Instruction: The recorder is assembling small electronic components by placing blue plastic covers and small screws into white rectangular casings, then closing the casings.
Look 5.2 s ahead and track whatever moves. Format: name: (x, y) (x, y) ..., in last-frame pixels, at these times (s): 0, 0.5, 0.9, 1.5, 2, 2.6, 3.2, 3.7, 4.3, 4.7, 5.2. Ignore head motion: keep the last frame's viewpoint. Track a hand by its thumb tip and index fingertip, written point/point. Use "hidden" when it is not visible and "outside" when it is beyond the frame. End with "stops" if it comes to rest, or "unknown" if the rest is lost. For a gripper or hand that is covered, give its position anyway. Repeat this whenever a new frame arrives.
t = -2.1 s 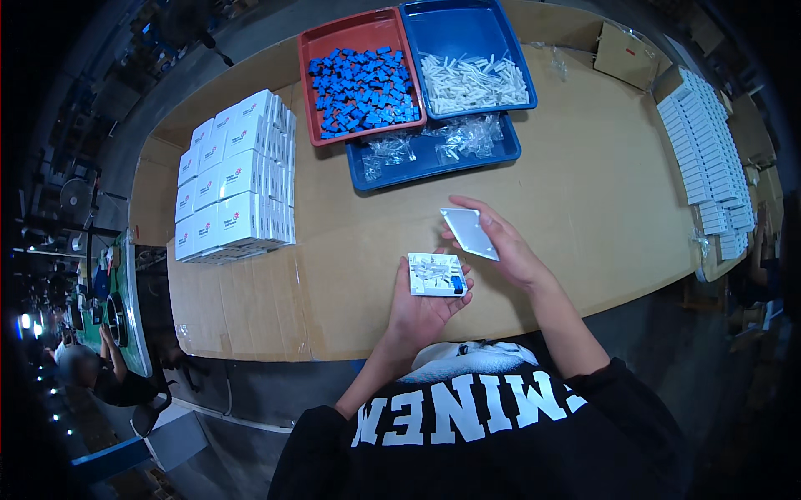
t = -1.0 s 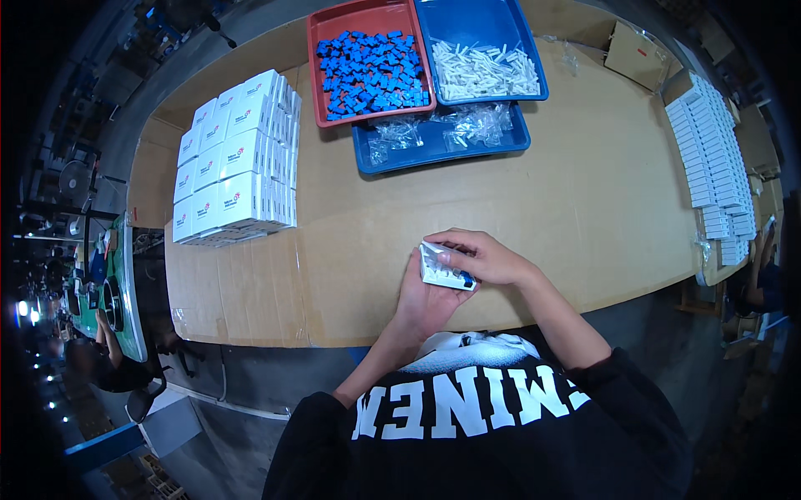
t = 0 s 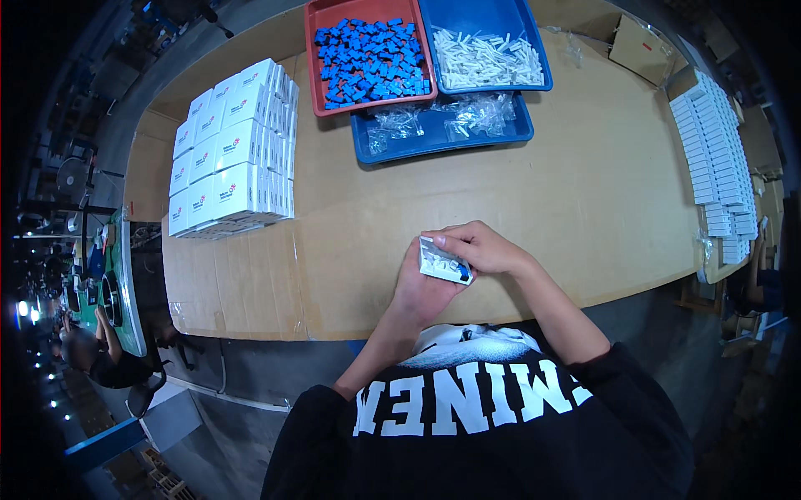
white rectangular casing with blue part: (444, 262) (443, 265) (431, 266) (433, 273) (447, 257) (449, 261) (447, 253) (460, 254) stops
white casing lid: (437, 240) (437, 248) (441, 261) (443, 272) (453, 264) (456, 273) (451, 263) (462, 267) stops
left hand: (421, 239)/(452, 230) (417, 241)/(452, 230) (395, 237)/(447, 225) (415, 248)/(446, 229) (445, 265)/(448, 229) (453, 280)/(457, 244) (444, 262)/(432, 219) (454, 277)/(449, 238) (449, 279)/(445, 245) stops
right hand: (436, 239)/(423, 239) (440, 251)/(424, 239) (440, 291)/(426, 240) (443, 315)/(421, 254) (469, 251)/(457, 230) (470, 264)/(460, 244) (463, 270)/(464, 232) (472, 273)/(468, 240) stops

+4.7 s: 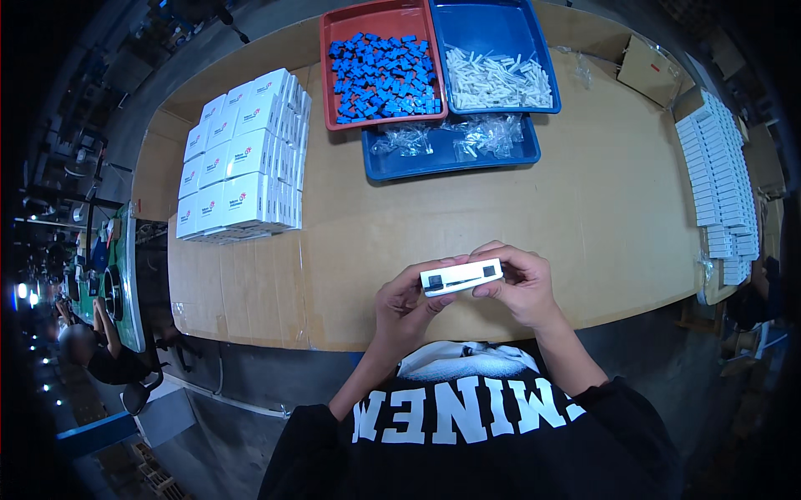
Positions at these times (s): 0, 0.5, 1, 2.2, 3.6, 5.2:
white rectangular casing with blue part: (461, 276) (461, 275) (462, 272) (468, 279) (593, 340) (743, 236)
left hand: (453, 297)/(450, 263) (450, 293)/(450, 262) (452, 289)/(450, 266) (457, 286)/(454, 264) (430, 390)/(435, 363) (385, 270)/(385, 254)
right hand: (473, 293)/(472, 263) (471, 292)/(471, 263) (471, 276)/(472, 243) (485, 274)/(481, 250) (593, 336)/(596, 304) (735, 231)/(740, 237)

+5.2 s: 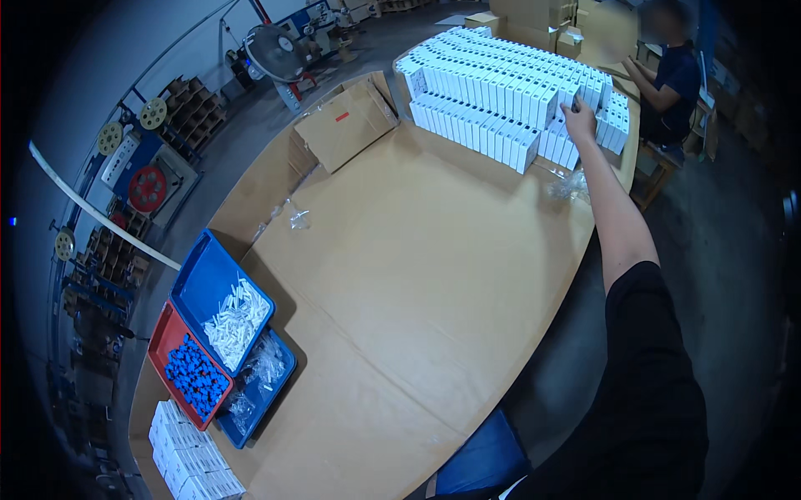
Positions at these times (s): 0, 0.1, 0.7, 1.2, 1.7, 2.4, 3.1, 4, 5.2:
left hand: (337, 473)/(331, 461) (336, 475)/(331, 464) (336, 475)/(332, 465) (329, 478)/(325, 470) (325, 479)/(323, 473) (330, 481)/(330, 477) outside outside outside
right hand: (562, 106)/(573, 100) (559, 107)/(569, 96) (576, 122)/(576, 106) (566, 115)/(576, 104) (558, 113)/(567, 94) (567, 114)/(572, 93) (500, 312)/(484, 297) (269, 460)/(254, 454) (155, 430)/(154, 409)

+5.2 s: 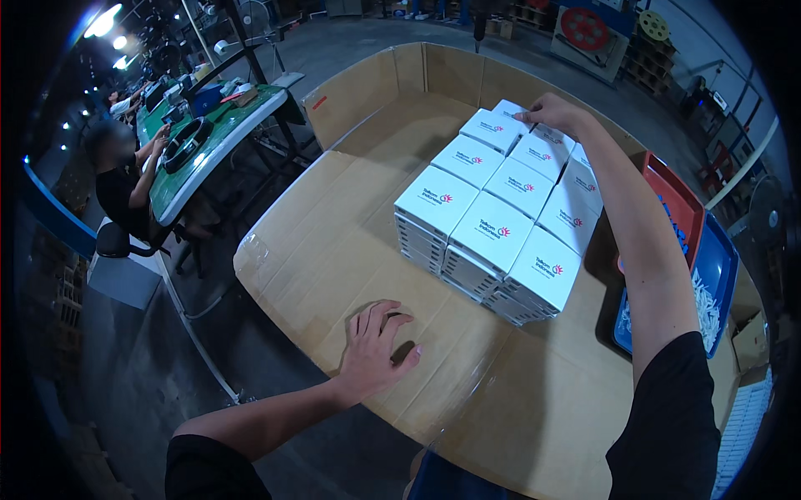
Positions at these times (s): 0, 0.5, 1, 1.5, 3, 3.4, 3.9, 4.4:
white rectangular casing with logo: (513, 114) (560, 84) (658, 396) outside outside outside (576, 498) (577, 496)
left hand: (417, 349)/(408, 319) (417, 347)/(409, 317) (402, 338)/(397, 316) (591, 471)/(580, 473) (560, 495)/(566, 489) outside/(595, 479) (567, 487)/(570, 483) (571, 485)/(572, 481)
right hand: (514, 119)/(531, 117) (562, 80)/(569, 69) (665, 384)/(677, 356) outside/(618, 468) outside/(593, 494) outside/(607, 479) outside/(597, 483) outside/(594, 481)

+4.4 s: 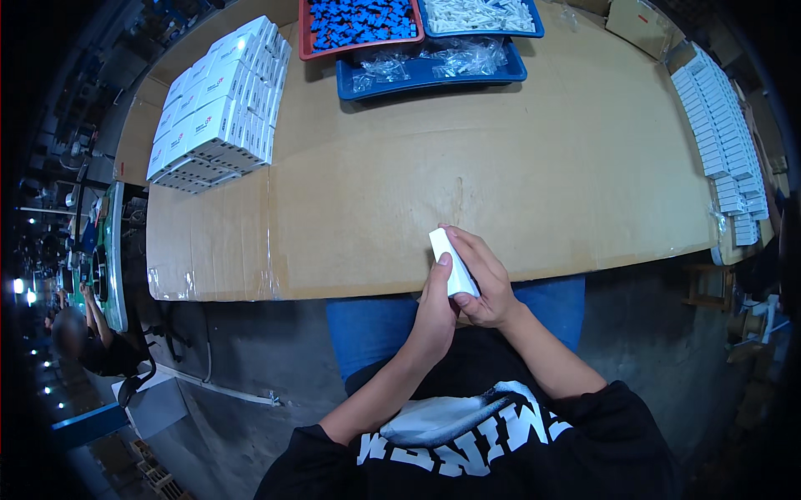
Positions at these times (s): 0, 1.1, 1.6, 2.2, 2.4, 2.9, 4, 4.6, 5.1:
white rectangular casing with logo: (453, 264) (439, 256) (426, 250) (429, 257) (430, 260) (429, 260) (426, 266) (428, 282) (437, 263)
left hand: (439, 256)/(463, 253) (443, 256)/(421, 218) (420, 251)/(409, 220) (426, 264)/(415, 225) (427, 269)/(418, 228) (427, 270)/(411, 222) (429, 306)/(414, 231) (414, 310)/(419, 242) (438, 305)/(402, 224)
right hand: (453, 300)/(452, 234) (456, 272)/(449, 232) (440, 282)/(437, 240) (443, 286)/(440, 244) (446, 288)/(443, 246) (448, 289)/(444, 244) (430, 287)/(430, 242) (438, 295)/(434, 252) (457, 268)/(439, 243)

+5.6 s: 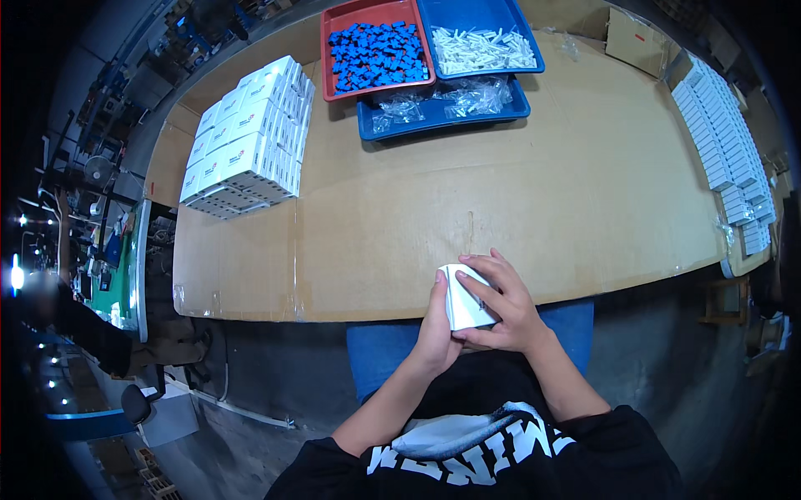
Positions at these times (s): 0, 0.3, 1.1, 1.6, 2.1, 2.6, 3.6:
white rectangular casing with logo: (466, 297) (472, 300) (445, 280) (450, 276) (452, 278) (443, 272) (442, 276)
left hand: (437, 275)/(473, 270) (444, 275)/(480, 274) (421, 273)/(438, 255) (446, 272)/(453, 260) (446, 274)/(458, 266) (457, 298)/(415, 233) (426, 286)/(433, 247)
right hand: (460, 335)/(459, 276) (461, 336)/(467, 278) (468, 305)/(462, 264) (466, 302)/(465, 269) (467, 302)/(466, 273) (472, 290)/(461, 266) (456, 307)/(456, 270)

